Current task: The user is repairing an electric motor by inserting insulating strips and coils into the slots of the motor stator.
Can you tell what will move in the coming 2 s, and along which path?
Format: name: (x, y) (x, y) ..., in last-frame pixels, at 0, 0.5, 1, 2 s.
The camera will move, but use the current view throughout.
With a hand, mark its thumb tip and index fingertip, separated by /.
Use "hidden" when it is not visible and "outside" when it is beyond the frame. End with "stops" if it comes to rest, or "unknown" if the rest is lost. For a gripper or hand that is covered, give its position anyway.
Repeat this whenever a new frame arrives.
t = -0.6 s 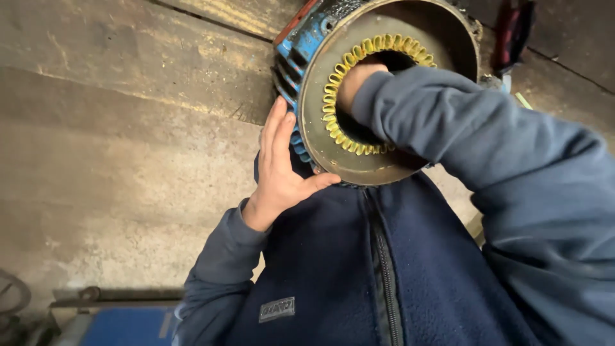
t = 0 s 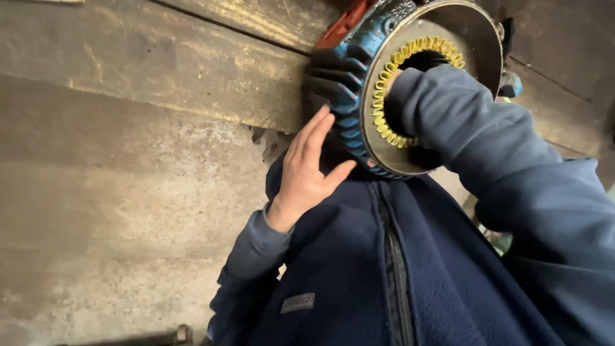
blue electric motor stator housing: (406, 86) (425, 90) (424, 86) (410, 77)
left hand: (355, 166)/(327, 116) (323, 162)/(314, 122) (322, 161)/(318, 127) (377, 105)/(373, 105)
right hand: (348, 91)/(348, 91) (377, 126)/(377, 125) (378, 126)/(378, 125) (371, 126)/(373, 125)

